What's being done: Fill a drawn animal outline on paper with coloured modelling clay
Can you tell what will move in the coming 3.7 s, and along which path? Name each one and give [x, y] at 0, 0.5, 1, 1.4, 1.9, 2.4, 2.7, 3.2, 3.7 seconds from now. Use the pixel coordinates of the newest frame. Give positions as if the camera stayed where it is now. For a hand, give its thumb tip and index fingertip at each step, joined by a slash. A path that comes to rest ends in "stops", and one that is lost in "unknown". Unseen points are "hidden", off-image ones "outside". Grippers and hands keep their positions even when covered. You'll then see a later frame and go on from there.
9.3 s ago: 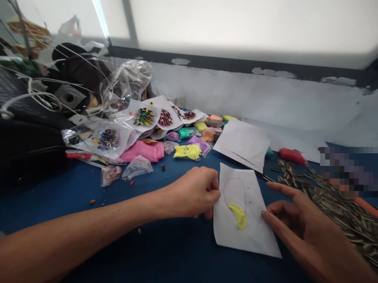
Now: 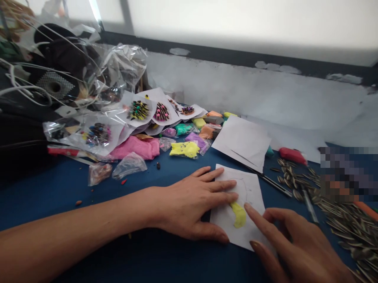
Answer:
white paper with animal outline: [239, 208] [236, 200] [228, 232] [231, 228] [239, 226] [233, 220] stops
small flattened piece of yellow clay: [239, 215] [232, 203] [211, 219] [213, 216] [226, 211] [224, 211] stops
left hand: [228, 247]/[241, 196] [212, 215]/[236, 181] [212, 207]/[245, 181] [218, 263]/[236, 193] [222, 252]/[237, 189] [222, 251]/[235, 186] stops
right hand: [254, 238]/[246, 208] [270, 225]/[260, 199] unknown

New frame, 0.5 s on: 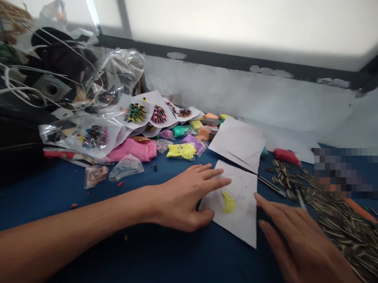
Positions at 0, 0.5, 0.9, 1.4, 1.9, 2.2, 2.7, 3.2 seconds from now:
white paper with animal outline: [232, 200] [224, 232] [227, 228] [236, 226] [229, 220] stops
small flattened piece of yellow clay: [229, 204] [208, 219] [210, 217] [223, 211] [220, 211] stops
left hand: [209, 216]/[232, 181] [208, 208]/[241, 181] [214, 263]/[232, 193] [218, 251]/[233, 190] [218, 251]/[231, 186] stops

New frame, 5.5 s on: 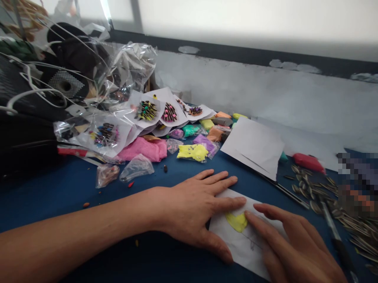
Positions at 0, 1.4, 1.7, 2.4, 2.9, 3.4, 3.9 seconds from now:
right hand: [270, 239]/[247, 215] [269, 250]/[244, 234] unknown

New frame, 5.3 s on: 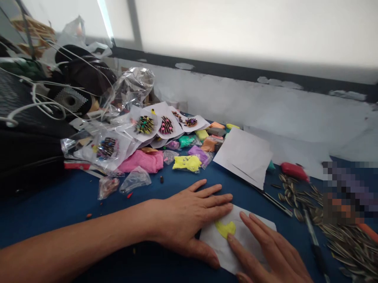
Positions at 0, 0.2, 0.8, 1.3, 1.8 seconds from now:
left hand: [224, 270]/[237, 207] [223, 272]/[238, 208] [223, 270]/[237, 207] [224, 271]/[237, 208] [226, 277]/[237, 208]
right hand: [241, 265]/[229, 236] [250, 253]/[239, 226] [248, 250]/[235, 225] [242, 263]/[230, 239] [261, 239]/[246, 218]

